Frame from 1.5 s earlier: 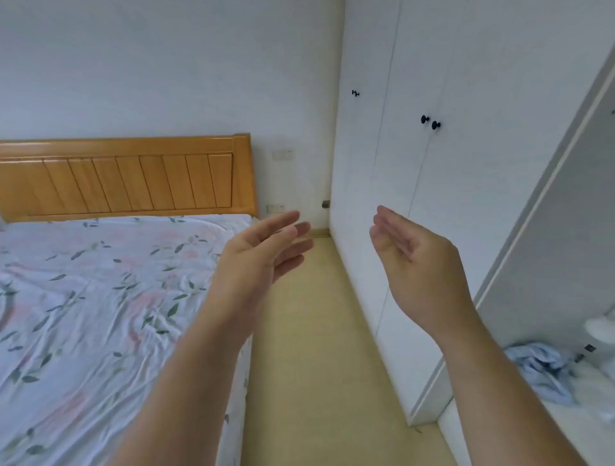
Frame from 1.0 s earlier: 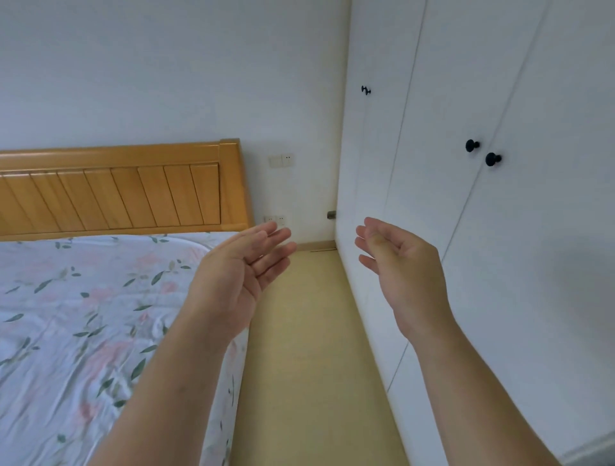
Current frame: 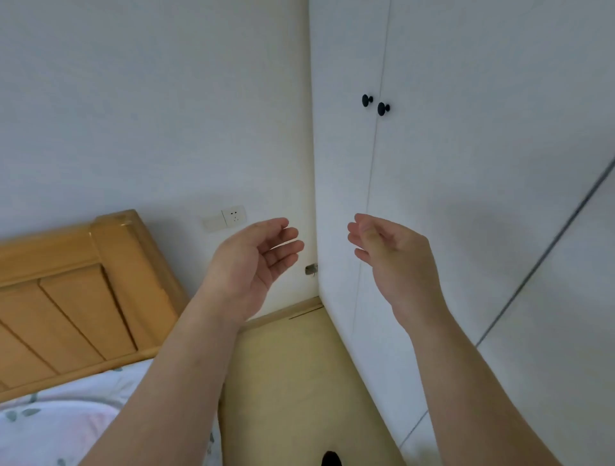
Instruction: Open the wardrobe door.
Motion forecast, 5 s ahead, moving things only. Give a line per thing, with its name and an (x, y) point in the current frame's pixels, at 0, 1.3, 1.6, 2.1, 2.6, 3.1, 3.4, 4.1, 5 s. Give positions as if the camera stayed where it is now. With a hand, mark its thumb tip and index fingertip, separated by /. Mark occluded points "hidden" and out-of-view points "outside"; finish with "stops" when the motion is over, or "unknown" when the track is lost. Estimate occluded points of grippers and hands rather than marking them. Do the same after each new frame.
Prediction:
white wardrobe door with black knob: (344, 159) (356, 85) (338, 82) (302, 82) (271, 87) (234, 76) (217, 71) stops
white wardrobe door with black knob: (471, 183) (471, 183) (471, 183) (471, 183) (471, 183) (471, 183) (471, 183) (471, 183) (483, 115)
left hand: (280, 226)/(288, 225) (363, 103)/(369, 97) (356, 103)/(364, 97) (299, 100)/(306, 105) (255, 101)/(260, 101) (206, 99)/(214, 102) (187, 105)/(196, 105) (191, 104)/(199, 98) (354, 106)/(366, 105)
right hand: (366, 220)/(355, 215) (363, 105)/(372, 107) (354, 104)/(365, 107) (306, 95)/(294, 96) (258, 93)/(259, 99) (200, 84)/(216, 106) (188, 77)/(202, 105) (209, 77)/(208, 98) (370, 96)/(377, 100)

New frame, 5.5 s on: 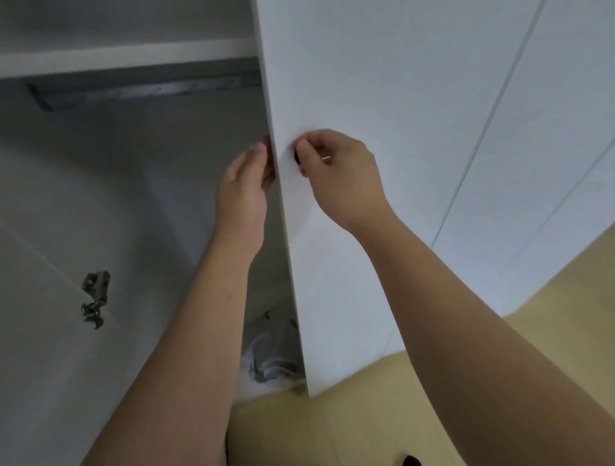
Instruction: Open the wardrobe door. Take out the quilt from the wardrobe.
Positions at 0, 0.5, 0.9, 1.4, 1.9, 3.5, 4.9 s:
white wardrobe door with black knob: (384, 135) (494, 170) outside outside outside stops
floral pillow-like quilt: (272, 354) (272, 354) (272, 354) (272, 354) (272, 354) (289, 339) (288, 342)
left hand: (260, 149)/(277, 145) (399, 183)/(443, 216) outside outside (459, 273)/(477, 288) (263, 365)/(264, 370) (284, 339)/(271, 301)
right hand: (305, 141)/(295, 148) (475, 216)/(469, 245) outside outside (544, 301)/(552, 295) (279, 356)/(285, 371) (310, 315)/(299, 322)

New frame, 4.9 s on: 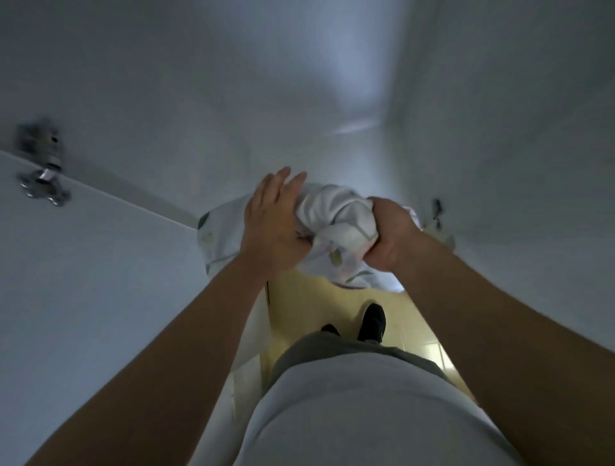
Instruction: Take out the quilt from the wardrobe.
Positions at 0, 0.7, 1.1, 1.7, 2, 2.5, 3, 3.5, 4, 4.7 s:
white wardrobe door with black knob: (77, 288) (77, 288) (77, 288) (77, 288) outside outside outside outside outside outside
floral pillow-like quilt: (322, 235) (333, 315) (289, 437) outside outside outside (342, 453) (310, 361) (237, 365) outside
left hand: (316, 235)/(300, 179) (368, 255)/(363, 242) (282, 384)/(284, 341) outside outside outside (271, 113)/(264, 170) outside/(275, 35) (326, 32)/(317, 46) unknown
right hand: (357, 208)/(339, 212) (351, 262)/(416, 142) (254, 337)/(296, 329) outside outside outside (313, 323)/(351, 355) (347, 183)/(374, 201) (363, 203)/(384, 232) outside

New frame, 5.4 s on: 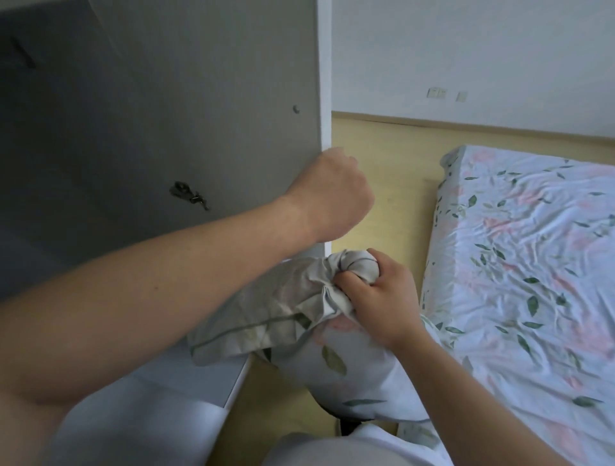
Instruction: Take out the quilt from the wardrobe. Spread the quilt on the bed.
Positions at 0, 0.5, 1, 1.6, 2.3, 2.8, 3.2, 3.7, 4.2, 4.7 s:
white wardrobe door with black knob: (240, 125) (85, 171) (42, 180) (12, 161) (81, 189) (81, 189) hidden hidden hidden hidden
floral pillow-like quilt: (327, 336) (161, 427) (47, 421) (59, 369) (260, 295) (391, 235) (417, 219) (444, 215) (548, 284) outside
left hand: (336, 192)/(337, 211) (172, 275)/(178, 276) (104, 278)/(104, 238) (70, 272)/(79, 234) (228, 238)/(216, 275) (340, 204)/(338, 205) (433, 179)/(427, 177) (493, 162)/(502, 150) outside outside
right hand: (342, 274)/(356, 285) (210, 332)/(235, 332) (134, 322)/(162, 319) (147, 287)/(172, 287) (309, 242)/(311, 243) (440, 217)/(434, 218) (487, 258)/(440, 266) (432, 269)/(420, 263) (553, 323)/(531, 306) outside

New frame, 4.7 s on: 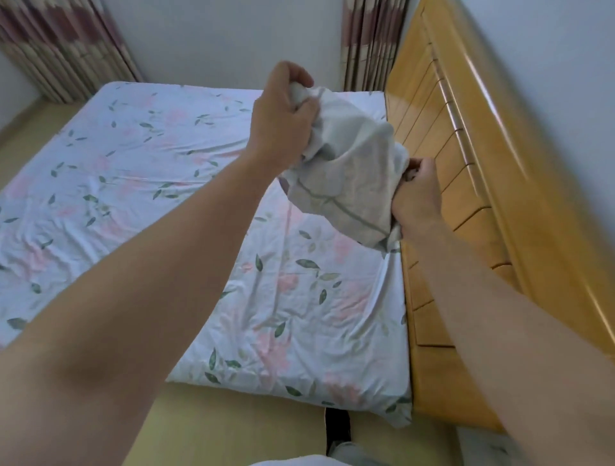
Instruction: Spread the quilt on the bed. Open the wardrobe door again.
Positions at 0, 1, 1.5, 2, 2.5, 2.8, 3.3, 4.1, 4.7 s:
floral pillow-like quilt: (346, 173) (363, 265) (350, 316) (344, 306) outside stops
left hand: (310, 100)/(308, 86) (282, 328)/(278, 330) (250, 345)/(245, 345) (253, 368)/(251, 359) (241, 364)/(244, 358) outside outside unknown
right hand: (401, 172)/(402, 168) (421, 343)/(417, 340) (444, 397)/(439, 397) (397, 397)/(403, 385) (276, 332)/(271, 335) (46, 402)/(33, 420) outside unknown

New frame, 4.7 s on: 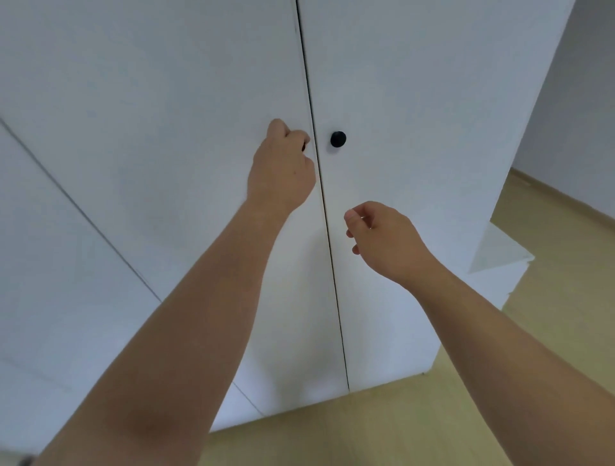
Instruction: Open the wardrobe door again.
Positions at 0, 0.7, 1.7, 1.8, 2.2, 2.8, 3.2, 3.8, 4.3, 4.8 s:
white wardrobe door with black knob: (197, 159) (198, 185) (2, 334) outside outside outside outside outside hidden hidden
white wardrobe door with black knob: (418, 159) (418, 159) (418, 159) (418, 159) (418, 159) (418, 159) (411, 147) (431, 123) (518, 124) outside
left hand: (295, 154)/(302, 141) (282, 199)/(290, 191) outside outside outside (246, 197)/(264, 201) (307, 155)/(313, 160) (343, 158)/(358, 181) (488, 204)/(498, 220) outside
right hand: (351, 208)/(346, 220) (324, 213)/(306, 211) outside outside outside (316, 177)/(336, 155) (317, 133)/(323, 135) (366, 138)/(362, 173) (534, 168)/(506, 195) outside

